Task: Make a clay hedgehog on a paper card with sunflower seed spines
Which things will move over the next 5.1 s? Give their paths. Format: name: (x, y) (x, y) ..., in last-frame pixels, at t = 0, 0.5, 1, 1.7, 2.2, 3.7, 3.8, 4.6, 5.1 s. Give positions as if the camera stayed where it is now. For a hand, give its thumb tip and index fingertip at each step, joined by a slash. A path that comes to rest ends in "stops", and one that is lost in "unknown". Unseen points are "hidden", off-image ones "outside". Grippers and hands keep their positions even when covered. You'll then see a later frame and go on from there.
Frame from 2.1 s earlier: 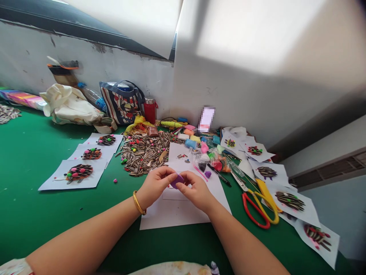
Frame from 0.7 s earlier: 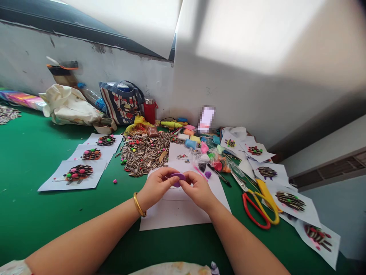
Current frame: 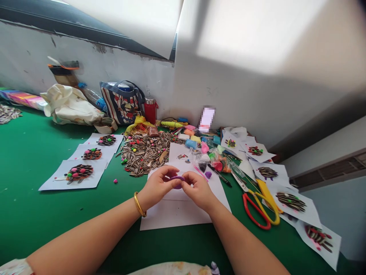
left hand: (181, 181)/(179, 174) (181, 179)/(179, 180) (181, 178)/(179, 180) (179, 177)/(178, 181) (177, 174)/(179, 170) (180, 177)/(179, 179) stops

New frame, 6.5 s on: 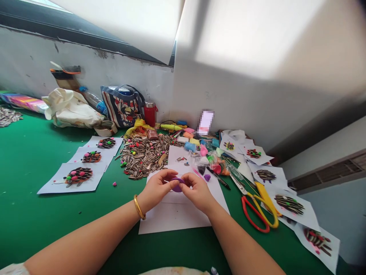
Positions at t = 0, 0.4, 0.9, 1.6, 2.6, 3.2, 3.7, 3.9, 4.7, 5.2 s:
purple clay disc: (178, 185) (177, 185) (176, 183) (178, 181) (179, 186) (179, 179) (180, 180) (180, 181) (184, 178) (181, 184)
left hand: (179, 181)/(178, 177) (181, 184)/(179, 178) (181, 183)/(178, 181) (180, 182)/(179, 180) (180, 181)/(176, 183) (180, 182)/(178, 178) (181, 183)/(179, 181) (180, 182)/(179, 179) (174, 176)/(175, 168) (173, 183)/(176, 176)
right hand: (180, 184)/(180, 185) (181, 181)/(180, 180) (179, 184)/(179, 183) (180, 180)/(182, 177) (180, 182)/(181, 183) (180, 181)/(182, 179) (181, 180)/(180, 182) (180, 182)/(178, 184) (188, 174)/(187, 173) (184, 180)/(182, 179)

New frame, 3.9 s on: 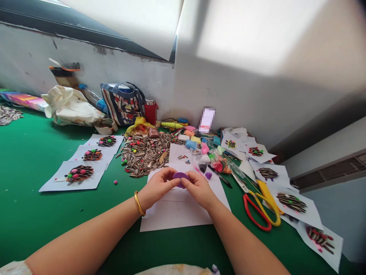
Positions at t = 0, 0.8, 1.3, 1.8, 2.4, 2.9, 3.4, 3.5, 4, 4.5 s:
left hand: (182, 180)/(180, 177) (175, 174)/(176, 166) (174, 181)/(177, 174) (179, 179)/(178, 172) (180, 179)/(180, 175) (180, 180)/(181, 179) (180, 178)/(178, 178) (180, 176)/(178, 173) (178, 176)/(177, 173) (176, 174)/(174, 167)
right hand: (181, 179)/(180, 182) (189, 172)/(188, 171) (185, 178)/(183, 177) (182, 182)/(183, 169) (183, 177)/(182, 177) (182, 178)/(182, 177) (183, 177)/(180, 178) (185, 176)/(181, 175) (183, 178)/(181, 171) (181, 182)/(181, 169)

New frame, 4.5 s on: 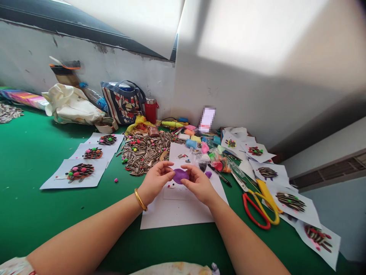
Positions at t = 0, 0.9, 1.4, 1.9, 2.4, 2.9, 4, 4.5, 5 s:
left hand: (176, 173)/(174, 165) (171, 179)/(179, 170) (174, 181)/(179, 175) (177, 190)/(181, 178) (176, 189)/(181, 178) (181, 185)/(183, 176) (181, 187)/(182, 176) stops
right hand: (181, 181)/(181, 167) (186, 179)/(180, 173) (184, 181)/(178, 174) (185, 181)/(182, 171) (195, 176)/(189, 173) (195, 180)/(185, 174) (196, 183)/(185, 176) (198, 185)/(186, 179) (198, 189)/(187, 184)

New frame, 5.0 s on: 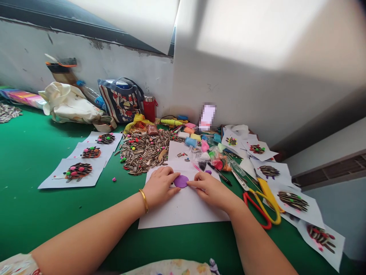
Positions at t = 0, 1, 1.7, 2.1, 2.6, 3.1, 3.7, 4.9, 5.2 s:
left hand: (179, 189)/(181, 175) (178, 192)/(181, 173) (177, 191)/(180, 172) (177, 192)/(180, 172) (177, 192)/(180, 172) (178, 192)/(180, 173) (178, 192)/(180, 173) (175, 191)/(177, 180) (174, 191)/(176, 181)
right hand: (197, 188)/(185, 183) (186, 190)/(188, 183) (180, 185)/(187, 183) (186, 179)/(191, 181) (184, 184)/(191, 182) (187, 181)/(193, 180) (188, 180)/(192, 180) (182, 185)/(177, 176) (182, 186)/(175, 178)

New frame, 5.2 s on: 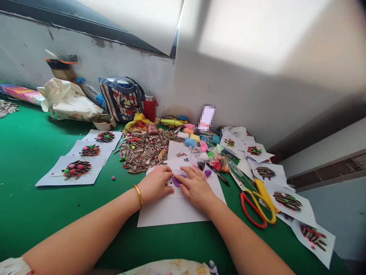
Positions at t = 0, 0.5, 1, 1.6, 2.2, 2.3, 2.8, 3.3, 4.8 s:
right hand: (181, 185)/(175, 178) (179, 188)/(173, 181) (179, 187)/(174, 177) (184, 180)/(179, 175) (183, 190)/(175, 187) (184, 189)/(176, 186) (189, 192)/(180, 189) (180, 185)/(178, 169) (176, 181)/(180, 165)

